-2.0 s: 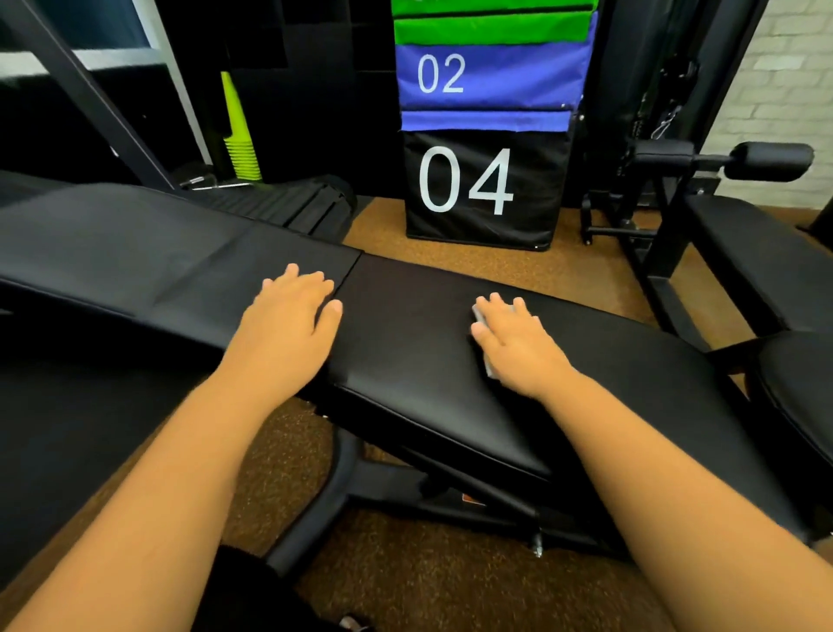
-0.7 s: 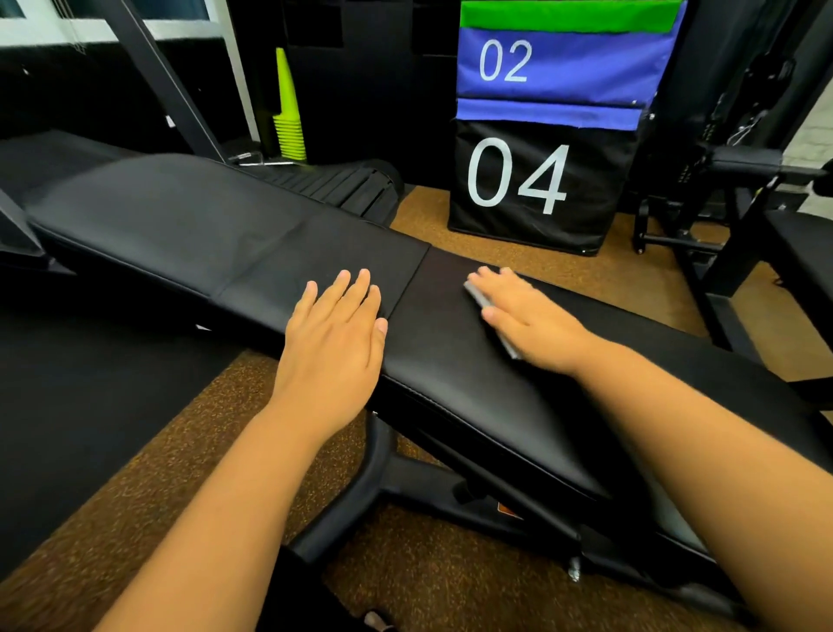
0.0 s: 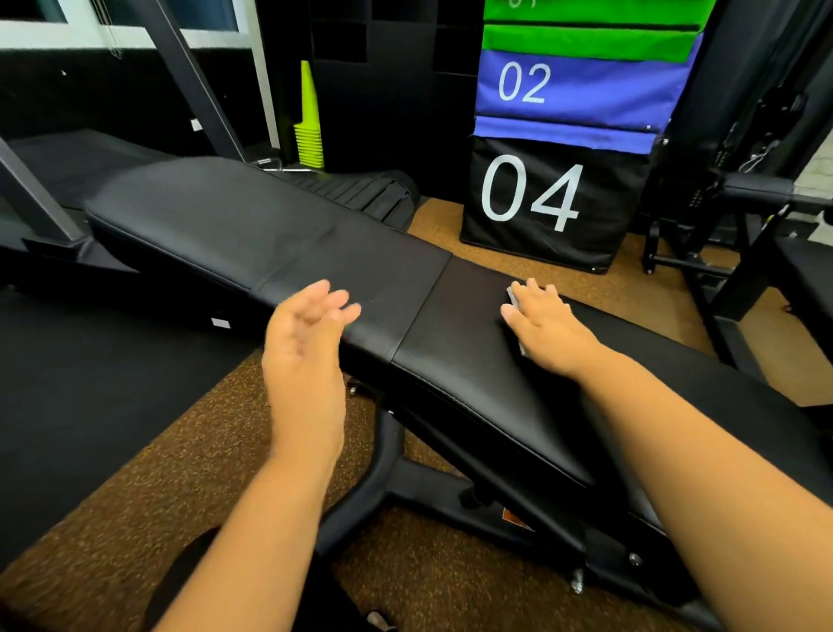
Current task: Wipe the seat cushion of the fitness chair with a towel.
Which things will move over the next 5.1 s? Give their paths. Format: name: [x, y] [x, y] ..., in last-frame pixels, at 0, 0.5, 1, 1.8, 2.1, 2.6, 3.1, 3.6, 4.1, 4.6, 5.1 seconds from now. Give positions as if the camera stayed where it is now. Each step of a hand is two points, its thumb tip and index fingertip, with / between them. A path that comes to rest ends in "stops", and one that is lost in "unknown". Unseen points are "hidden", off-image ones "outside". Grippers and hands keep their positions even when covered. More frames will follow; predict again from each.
small gray towel: [519, 318] [515, 412] [435, 351] [421, 335] [480, 294] [486, 291] [534, 316] [448, 330] [538, 343] [556, 374] [452, 316]
left hand: [335, 313]/[327, 285] [331, 310]/[309, 331] [325, 313]/[309, 328] [329, 316]/[328, 332] [327, 315]/[325, 332] [327, 315]/[326, 331] [327, 319]/[326, 329] [322, 316]/[324, 333] [326, 312]/[319, 332] [324, 312]/[308, 330] [331, 312]/[311, 329]
right hand: [507, 306]/[509, 297] [524, 408]/[486, 345] [421, 326]/[422, 289] [405, 323]/[404, 288] [467, 273]/[473, 282] [478, 266]/[488, 290] [523, 295]/[525, 305] [435, 316]/[442, 303] [528, 353]/[538, 340] [549, 360]/[553, 365] [436, 299]/[450, 273]

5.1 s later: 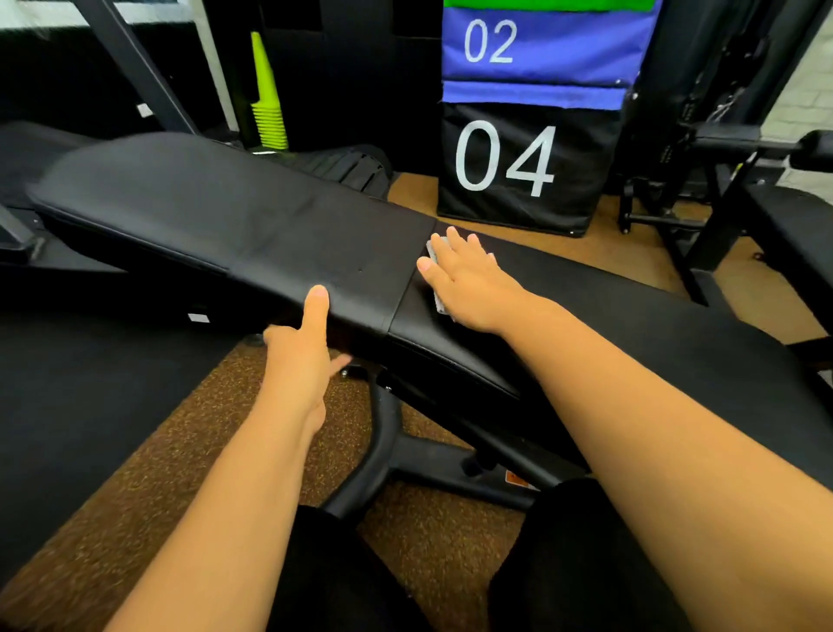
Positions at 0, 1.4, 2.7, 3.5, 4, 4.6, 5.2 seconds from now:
small gray towel: [442, 278] [375, 237] [327, 298] [288, 293] [338, 243] [326, 238] [372, 224]
left hand: [318, 283]/[296, 306] [283, 280]/[287, 303] [286, 287]/[303, 296] [244, 346]/[258, 341] [238, 269]/[239, 305] [264, 273]/[272, 301] [261, 264]/[256, 302]
right hand: [425, 260]/[436, 235] [367, 224]/[354, 201] [310, 285]/[298, 240] [290, 326]/[275, 245] [323, 230]/[322, 208] [317, 222]/[322, 211] [366, 203]/[377, 212]

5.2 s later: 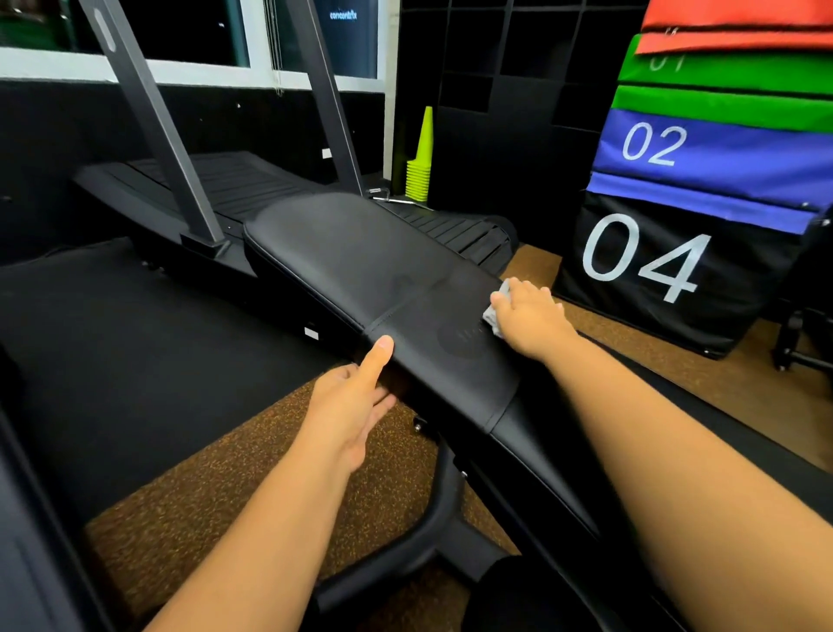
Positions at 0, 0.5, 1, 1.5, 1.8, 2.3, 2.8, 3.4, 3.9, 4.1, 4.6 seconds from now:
small gray towel: [498, 311] [455, 314] [390, 331] [330, 304] [333, 291] [301, 279] [305, 285] [340, 310] [343, 309] [333, 292] [337, 304]
left hand: [395, 334]/[374, 357] [392, 347]/[393, 362] [359, 364]/[369, 371] [291, 369]/[304, 363] [321, 306]/[307, 293] [300, 301]/[270, 292] [283, 275]/[305, 301] [346, 294]/[320, 319] [370, 298]/[305, 322] [352, 276]/[289, 306] [352, 288]/[323, 317]
right hand: [499, 293]/[506, 301] [445, 307]/[457, 303] [391, 314]/[393, 285] [322, 320]/[322, 258] [354, 272]/[340, 242] [395, 308]/[413, 289] [409, 310]/[428, 282] [419, 311]/[423, 298] [422, 312]/[424, 293] [419, 314]/[425, 289] [400, 317]/[427, 294]

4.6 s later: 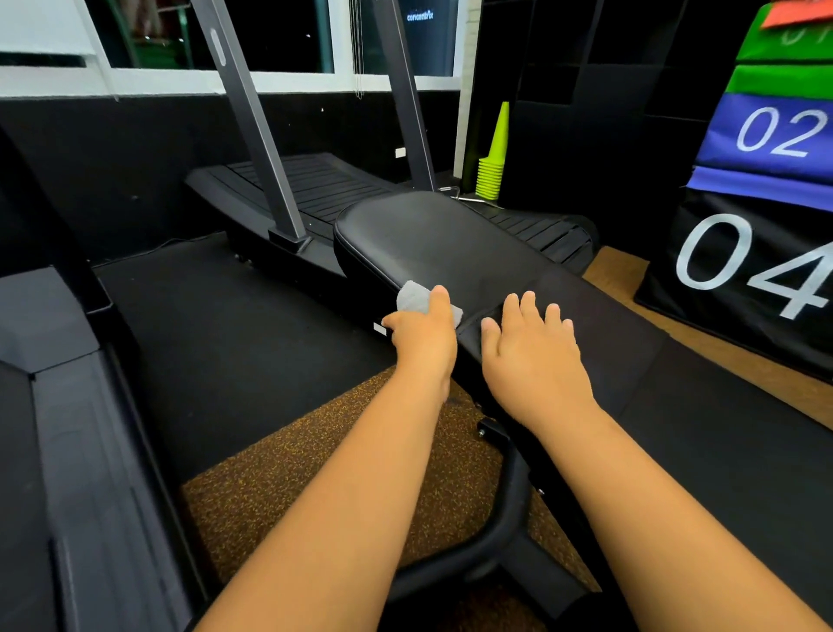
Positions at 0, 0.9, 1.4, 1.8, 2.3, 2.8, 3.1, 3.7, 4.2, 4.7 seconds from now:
small gray towel: [422, 305] [364, 247] [371, 240] [357, 230] [441, 270] [428, 212] [383, 208] [354, 210] [386, 203] [417, 233]
left hand: [438, 290]/[405, 317] [379, 225]/[349, 259] [376, 232]/[321, 235] [435, 203]/[407, 224] [386, 207]/[388, 188] [354, 239]/[335, 235] [354, 235]/[336, 236] [348, 242]/[329, 239] stops
right hand: [488, 323]/[516, 300] [452, 366]/[509, 291] [452, 362]/[511, 286] [455, 354]/[512, 284] [482, 274]/[481, 232] [430, 213]/[437, 193] [390, 205]/[384, 185] [362, 205]/[356, 198] [388, 203]/[386, 187] [420, 236]/[415, 212]

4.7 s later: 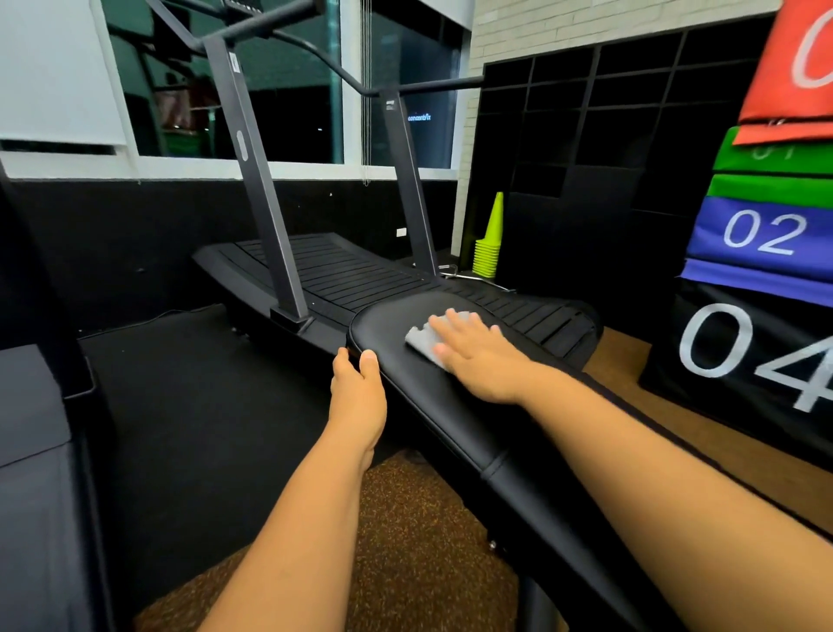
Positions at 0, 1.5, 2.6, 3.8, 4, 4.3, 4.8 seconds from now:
small gray towel: [436, 340] [506, 355] [518, 332] [406, 320] [454, 304] [388, 371] [446, 423]
left hand: [363, 347]/[341, 342] [400, 362]/[349, 361] [402, 362]/[352, 357] [397, 374]/[356, 359] [391, 407]/[378, 389] [388, 464]/[396, 454] [454, 492]/[452, 478]
right hand: [440, 345]/[434, 316] [489, 361]/[512, 349] [518, 331]/[518, 328] [415, 316]/[403, 294] [458, 304]/[462, 293] [398, 384]/[391, 338] [461, 454]/[446, 412]

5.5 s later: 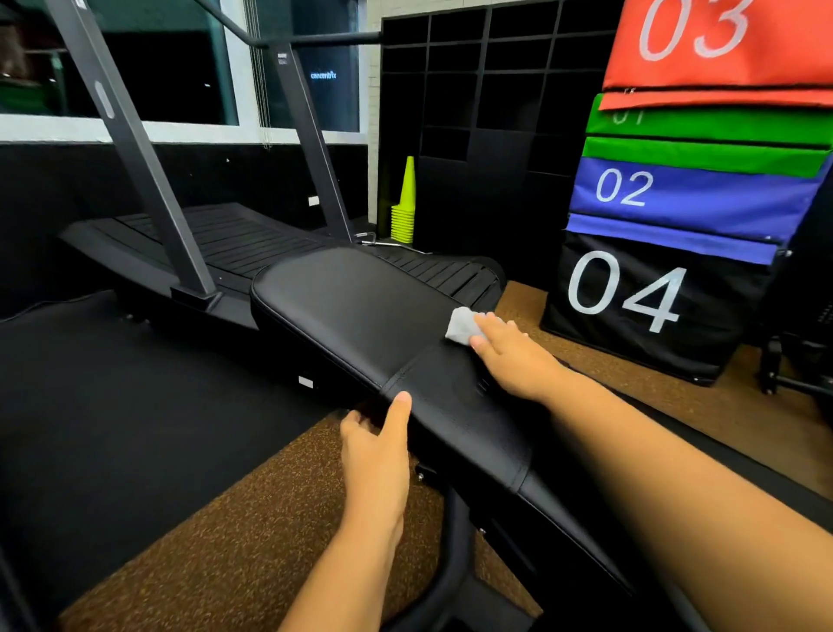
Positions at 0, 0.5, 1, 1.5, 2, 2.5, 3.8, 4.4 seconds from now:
small gray towel: [466, 327] [398, 337] [421, 373] [566, 391] [620, 412] [603, 447] outside [679, 605]
left hand: [400, 393]/[359, 403] [370, 411]/[382, 405] [400, 383]/[383, 410] [453, 401]/[401, 423] [465, 416]/[430, 437] [474, 419]/[408, 373] [518, 421]/[522, 403] [513, 420]/[520, 402]
right hand: [472, 338]/[470, 323] [408, 346]/[400, 323] [425, 393]/[426, 353] [575, 406]/[571, 387] [628, 425]/[624, 402] [621, 468]/[605, 432] outside/[815, 625] outside/[686, 578]

